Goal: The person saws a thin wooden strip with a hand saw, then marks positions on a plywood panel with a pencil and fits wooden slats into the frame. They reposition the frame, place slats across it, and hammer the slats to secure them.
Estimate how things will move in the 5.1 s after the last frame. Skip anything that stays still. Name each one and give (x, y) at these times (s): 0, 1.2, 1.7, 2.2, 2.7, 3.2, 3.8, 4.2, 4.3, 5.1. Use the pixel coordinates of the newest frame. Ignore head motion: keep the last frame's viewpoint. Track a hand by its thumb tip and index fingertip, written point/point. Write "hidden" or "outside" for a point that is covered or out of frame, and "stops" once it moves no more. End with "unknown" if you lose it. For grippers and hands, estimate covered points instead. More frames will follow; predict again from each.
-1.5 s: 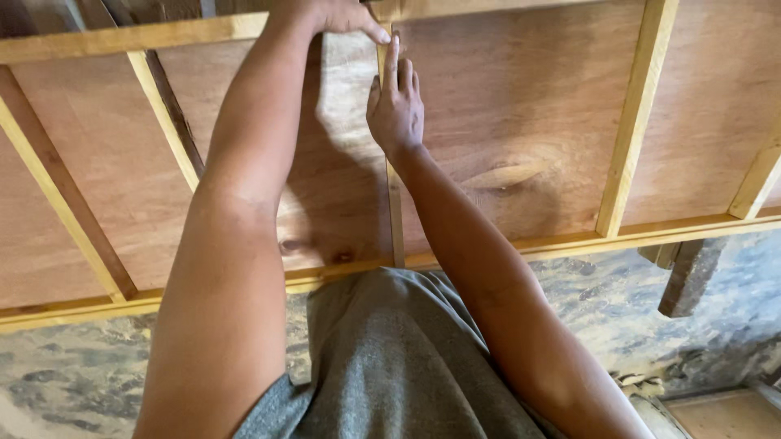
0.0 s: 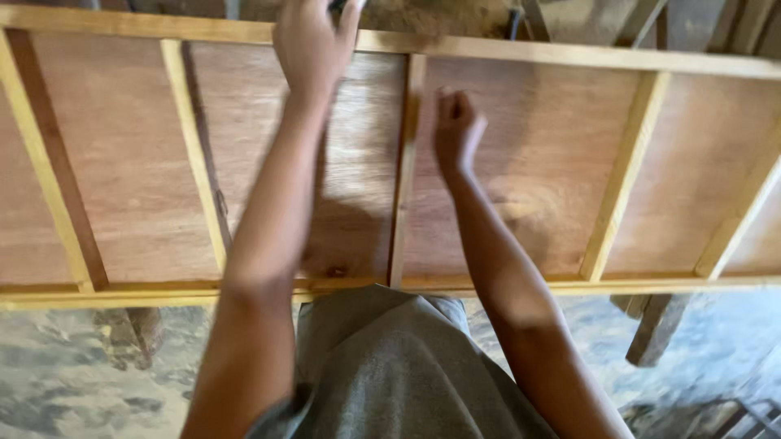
dark pencil: (337, 6) (401, 149) (361, 150) (448, 261) (309, 288) (302, 265) (217, 326) (143, 369) (118, 386) outside
left hand: outside/(338, 1) (419, 155)/(406, 143) (390, 148)/(366, 129) (451, 261)/(454, 246) (320, 293)/(302, 286) (306, 271)/(295, 258) (223, 320)/(215, 314) (146, 368)/(139, 360) (120, 383)/(122, 375) outside
right hand: (443, 65)/(444, 92) (512, 238)/(500, 260) (470, 299)/(460, 305) (492, 332)/(485, 334) (448, 294)/(452, 294) (374, 284)/(381, 280) (262, 259)/(271, 253) (151, 309)/(159, 302) (133, 331)/(140, 326) outside

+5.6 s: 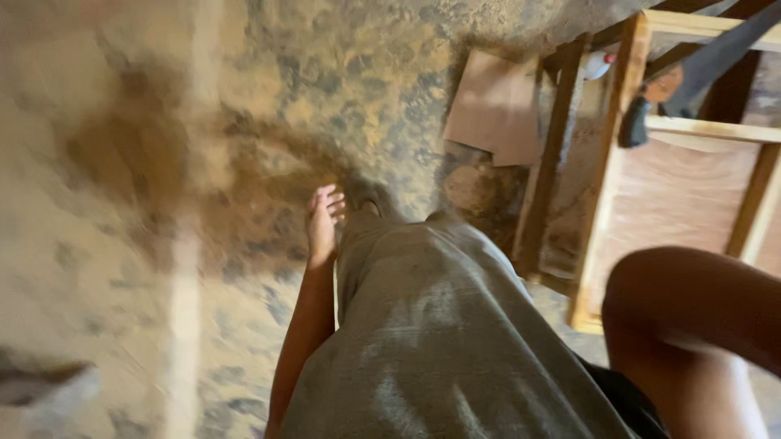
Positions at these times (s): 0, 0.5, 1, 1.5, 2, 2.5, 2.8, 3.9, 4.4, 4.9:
left hand: (321, 192)/(333, 187) outside/(380, 2) outside outside outside outside outside outside outside outside

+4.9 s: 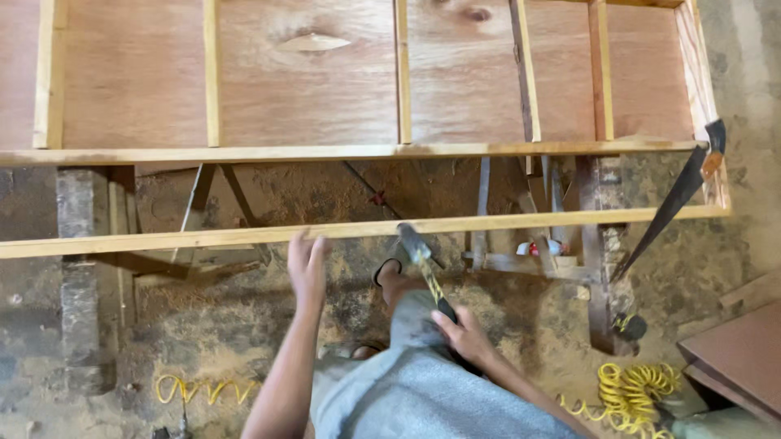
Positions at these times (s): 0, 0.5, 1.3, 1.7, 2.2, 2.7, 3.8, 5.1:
claw hammer with yellow and black handle: (432, 283) (458, 198) (452, 193) (452, 194) (445, 194) (461, 169) (428, 20) (423, 19)
left hand: (322, 240)/(311, 229) (372, 141)/(388, 148) (380, 151)/(386, 156) (383, 156)/(392, 162) (383, 152)/(389, 157) (402, 136)/(384, 131) (410, 39)/(398, 37) (411, 39)/(397, 35)
right hand: (434, 317)/(445, 325) (464, 214)/(465, 232) (459, 204)/(464, 222) (455, 201)/(460, 221) (454, 206)/(458, 226) (465, 183)/(457, 202) (433, 38)/(427, 58) (426, 32)/(423, 52)

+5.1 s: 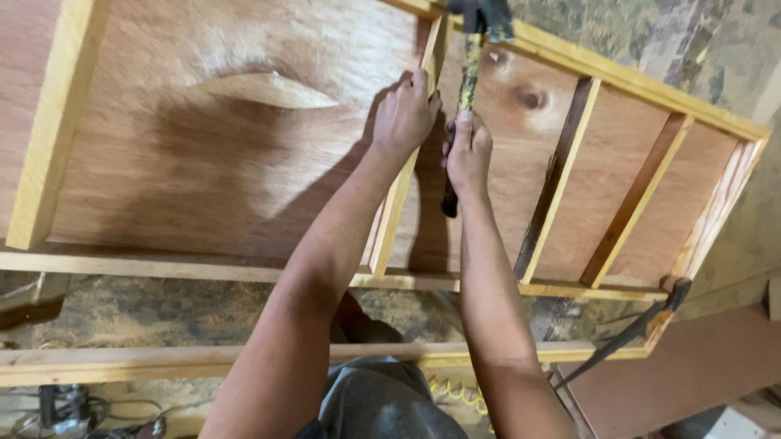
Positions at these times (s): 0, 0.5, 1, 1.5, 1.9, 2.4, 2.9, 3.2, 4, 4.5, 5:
claw hammer with yellow and black handle: (467, 88) (463, 89) (461, 93) (471, 99) (454, 112) (473, 121) (537, 287) (524, 327) (521, 332) (509, 332) (511, 330)
plain wooden slat: (408, 152) (408, 154) (407, 148) (406, 149) (404, 144) (405, 136) (384, 169) stops
wooden slat with dark bark edge: (558, 180) (558, 180) (558, 180) (558, 180) (558, 180) (558, 180) (558, 180) (558, 180) (531, 206) stops
left hand: (441, 93)/(423, 76) (439, 92)/(422, 76) (438, 90)/(420, 71) (436, 91)/(418, 72) (425, 111)/(412, 83) (418, 110)/(405, 75) (399, 112)/(387, 72) (519, 197)/(502, 158) (520, 203)/(517, 168) stops
right hand: (464, 105)/(448, 123) (463, 113)/(451, 133) (460, 114)/(447, 133) (468, 124)/(450, 130) (458, 124)/(444, 126) (469, 136)/(458, 132) (514, 311)/(522, 305) (509, 349)/(517, 344) (514, 354)/(518, 344) (503, 349)/(510, 344) (503, 355)/(507, 348)

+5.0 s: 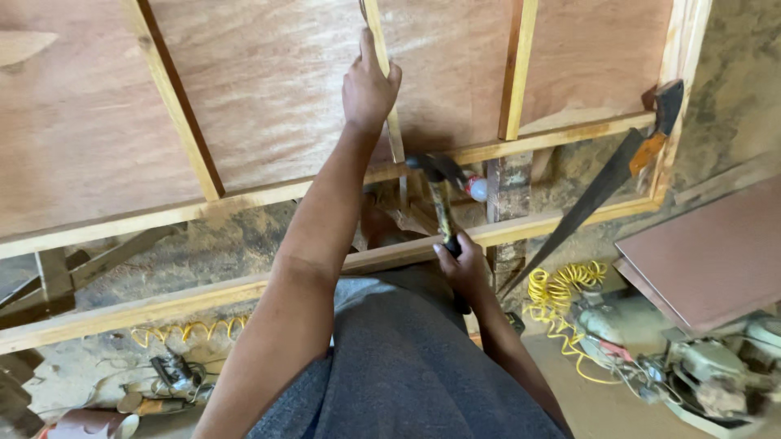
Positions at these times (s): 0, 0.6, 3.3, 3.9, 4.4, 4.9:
claw hammer with yellow and black handle: (443, 217) (455, 218) (447, 218) (451, 240) (470, 258) (465, 255)
wooden slat with dark bark edge: (381, 55) (374, 66) (384, 103) (393, 133) (383, 177) (383, 177)
left hand: (394, 60)/(361, 16) (378, 62)/(352, 27) (361, 93)/(323, 76) (377, 138)/(382, 138) (381, 218)/(368, 204) (368, 241)/(347, 225)
right hand: (437, 246)/(444, 238) (446, 245)/(447, 233) (439, 244)/(442, 235) (439, 262)/(442, 258) (455, 275)/(458, 279) (447, 261)/(459, 266)

